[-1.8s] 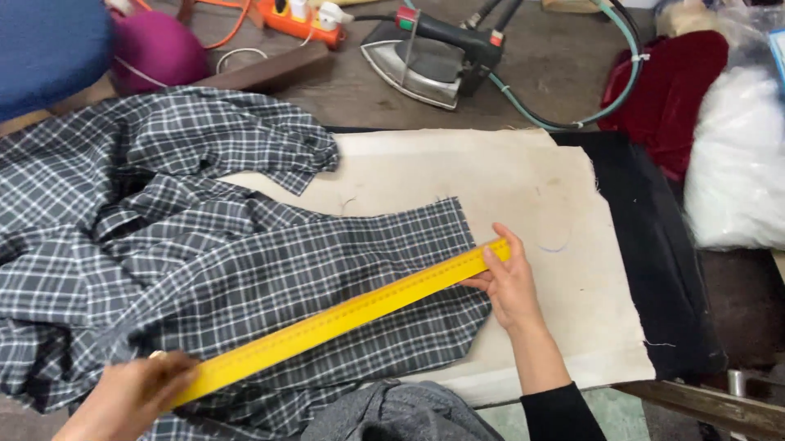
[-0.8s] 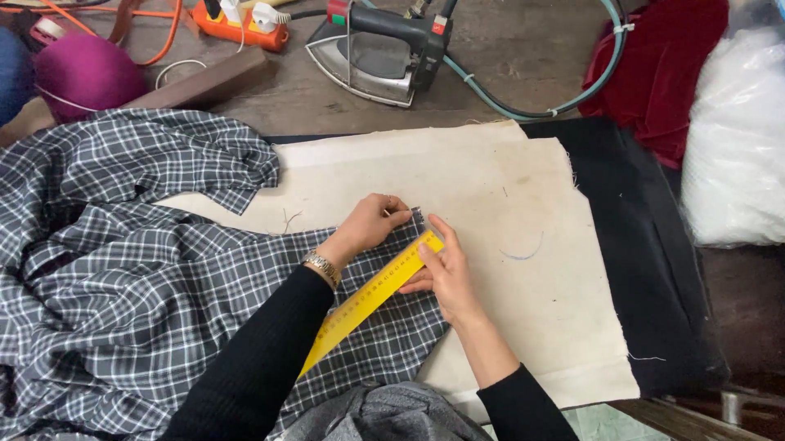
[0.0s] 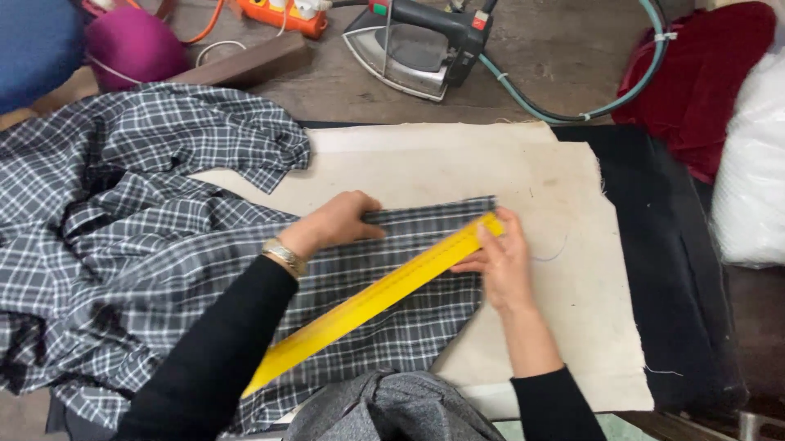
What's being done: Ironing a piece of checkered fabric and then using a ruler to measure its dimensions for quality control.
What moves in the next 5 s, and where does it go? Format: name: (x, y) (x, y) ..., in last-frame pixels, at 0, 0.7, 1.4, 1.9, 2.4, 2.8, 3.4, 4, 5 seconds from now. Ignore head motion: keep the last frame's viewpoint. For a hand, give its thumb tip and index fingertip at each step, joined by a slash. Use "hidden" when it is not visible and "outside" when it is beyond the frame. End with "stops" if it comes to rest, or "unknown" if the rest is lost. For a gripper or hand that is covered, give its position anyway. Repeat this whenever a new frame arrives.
yellow ruler: (363, 305) (377, 259) (404, 241) (404, 244) outside outside (178, 415) (359, 315) (372, 253)
grey and white checkered fabric: (178, 251) (195, 270) (209, 275) (208, 282) (165, 302) (164, 309) (177, 277) (177, 276) (197, 283)
left hand: (383, 234)/(377, 227) (184, 268)/(177, 279) (116, 273)/(128, 286) (124, 278)/(122, 286) (140, 281)/(146, 270) (148, 274)/(154, 266) (141, 276)/(137, 256) (118, 267)/(109, 284) (61, 292)/(73, 299)
right hand: (483, 228)/(498, 211) (523, 233)/(539, 224) (537, 231)/(550, 226) (540, 232)/(550, 226) (164, 304)/(174, 242) (173, 299)/(182, 248) (289, 252)/(305, 212) (501, 257)/(521, 241) (505, 257)/(520, 247)

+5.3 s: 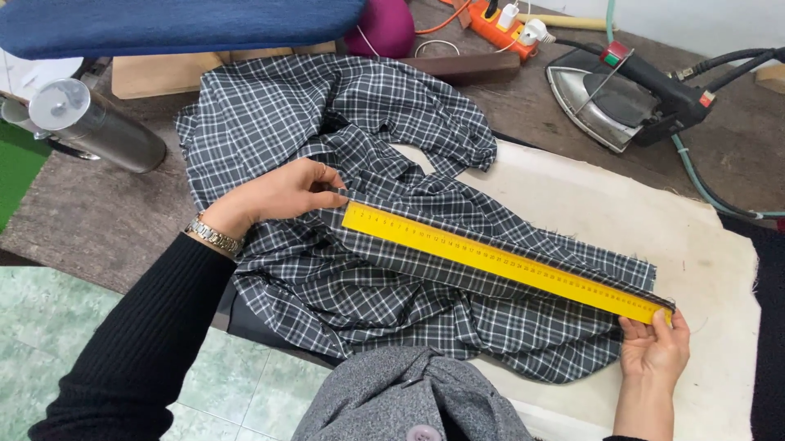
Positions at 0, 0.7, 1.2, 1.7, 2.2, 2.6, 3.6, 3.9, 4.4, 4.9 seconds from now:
yellow ruler: (507, 263) (354, 340) (353, 338) (459, 281) (492, 260) (454, 299) (384, 325) (464, 316) (560, 318) (542, 287)
grey and white checkered fabric: (374, 233) (375, 242) (371, 250) (375, 225) (377, 222) (378, 225) (378, 245) (370, 232) (398, 230) (387, 228)
left hand: (345, 203)/(343, 211) (419, 218)/(422, 206) (420, 217)/(420, 201) (335, 227)/(331, 214) (325, 218)/(317, 226) (351, 197)/(344, 202) (425, 217)/(429, 209) (388, 213)/(387, 208) (430, 198)/(434, 204) (411, 220)/(405, 222)
right hand: (656, 313)/(669, 311) (419, 244)/(429, 198) (433, 234)/(441, 204) (634, 248)/(650, 234) (650, 280)/(666, 281) (619, 257)/(640, 233) (478, 228)/(485, 195) (654, 252)/(673, 231) outside (746, 315)/(763, 308)

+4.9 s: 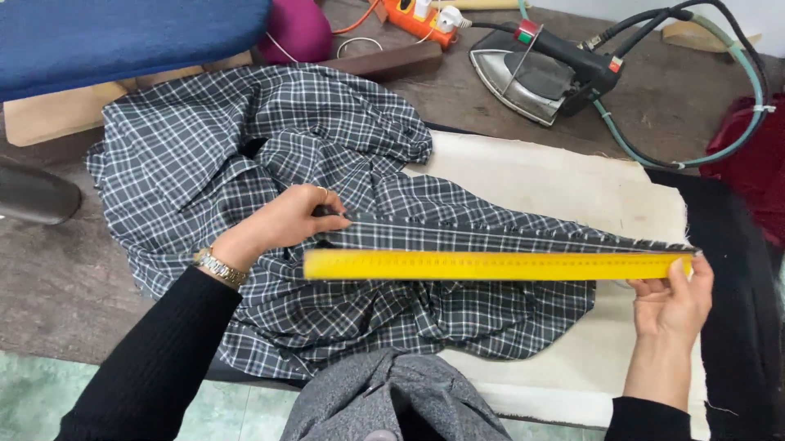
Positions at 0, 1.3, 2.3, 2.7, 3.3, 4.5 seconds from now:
yellow ruler: (498, 266) (505, 249) (304, 340) (316, 328) (370, 311) (443, 304)
grey and white checkered fabric: (331, 236) (315, 236) (307, 245) (318, 227) (312, 215) (355, 241)
left hand: (349, 226)/(344, 229) (322, 216)/(321, 217) (354, 209)/(353, 198) (293, 195)/(291, 180) (161, 79)/(186, 73) (259, 205)/(259, 211)
right hand: (676, 260)/(690, 251) (654, 268)/(669, 264) (361, 228)/(364, 199) (393, 216)/(396, 185) (556, 182)/(580, 144) (649, 234)/(661, 222)

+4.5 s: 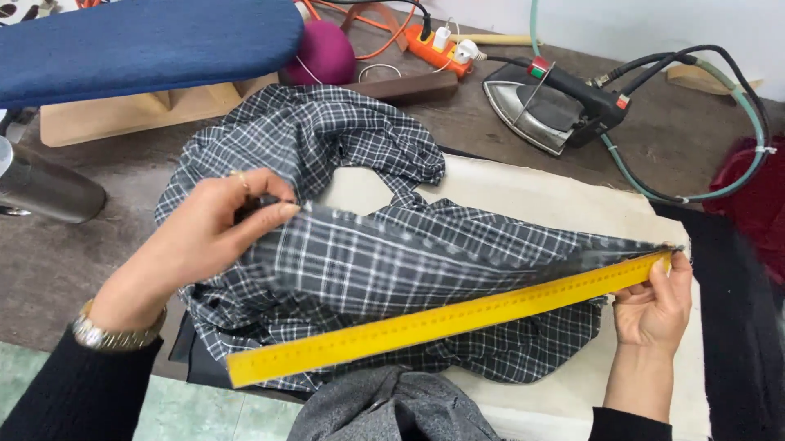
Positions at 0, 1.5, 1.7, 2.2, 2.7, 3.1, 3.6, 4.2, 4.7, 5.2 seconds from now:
yellow ruler: (451, 320) (368, 346) (301, 352) (297, 351) (363, 349) (403, 285) (411, 332) (410, 340) (391, 317) (419, 294)
grey and white checkered fabric: (374, 251) (345, 255) (339, 253) (338, 253) (362, 248) (364, 221) (364, 246) (380, 242) (387, 230) (408, 219)
left hand: (291, 211)/(290, 216) (325, 216)/(326, 210) (344, 223)/(344, 215) (332, 192)/(343, 194) (311, 214)/(299, 216) (209, 37)/(159, 99) (251, 236)/(243, 247) (497, 218)/(498, 215) (285, 171)/(284, 168) (285, 177)/(267, 157)
right hand: (657, 262)/(668, 250) (476, 232)/(491, 194) (348, 250)/(352, 211) (361, 248)/(367, 219) (446, 254)/(449, 223) (579, 169)/(608, 136) (555, 243)/(567, 222) (537, 244)/(546, 218) (540, 206)/(549, 184) (652, 173)/(673, 147)

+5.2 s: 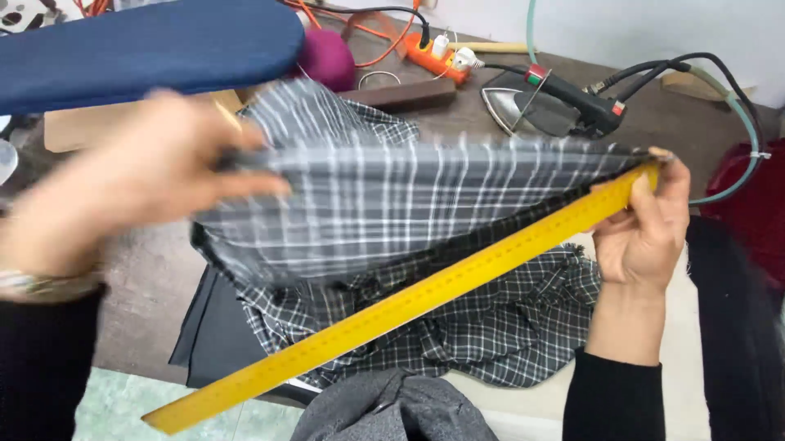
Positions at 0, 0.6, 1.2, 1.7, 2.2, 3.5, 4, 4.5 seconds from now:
yellow ruler: (411, 300) (419, 295) (429, 244) (430, 238) (434, 227) (451, 224) (283, 337) (195, 351)
grey and white checkered fabric: (399, 227) (396, 240) (375, 266) (373, 265) (372, 269) (363, 262) (332, 264) (355, 282)
left hand: (278, 185)/(260, 166) (206, 154)/(211, 152) (259, 219)/(253, 219) (229, 205)/(245, 203) (235, 203)/(234, 222) (227, 203)/(220, 211) (242, 186)/(240, 188) (268, 199)/(278, 196)
right hand: (636, 181)/(656, 156) (633, 228)/(644, 212) (602, 234)/(610, 225) (596, 236)/(606, 229) (594, 233)/(602, 228) (595, 236)/(604, 235) (465, 212)/(480, 175) (280, 228)/(291, 188)

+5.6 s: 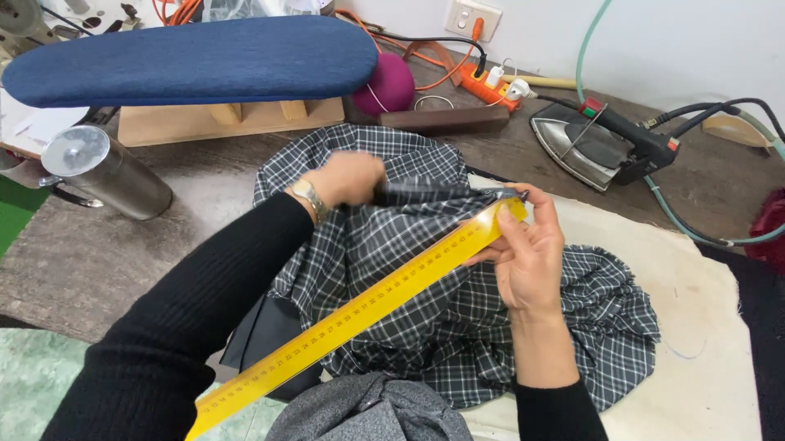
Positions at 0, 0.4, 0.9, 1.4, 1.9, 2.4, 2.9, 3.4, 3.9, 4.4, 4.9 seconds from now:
yellow ruler: (356, 315) (410, 247) (390, 304) (405, 306) (418, 274) (406, 260) (397, 263) (395, 256) (386, 257) (374, 260) (389, 257)
grey and white checkered fabric: (442, 276) (461, 207) (457, 263) (458, 240) (442, 280) (434, 285) (424, 287) (425, 285) (434, 281) (443, 281) (437, 284)
left hand: (370, 185)/(373, 176) (333, 47)/(356, 20) (351, 194)/(354, 203) (283, 78)/(310, 56) (264, 234)/(256, 240) (241, 261)/(234, 258) (235, 253)/(236, 255) (219, 250)/(228, 244) (211, 245)/(217, 242) (203, 241)/(209, 240) (207, 240)/(215, 234)
right hand: (506, 211)/(516, 184) (584, 144)/(604, 122) (566, 219)/(576, 202) (606, 209)/(616, 191) (583, 235)/(595, 223) (568, 240)/(580, 235) (544, 255)/(563, 253) (544, 259)/(567, 262) (543, 257)/(557, 255) stops

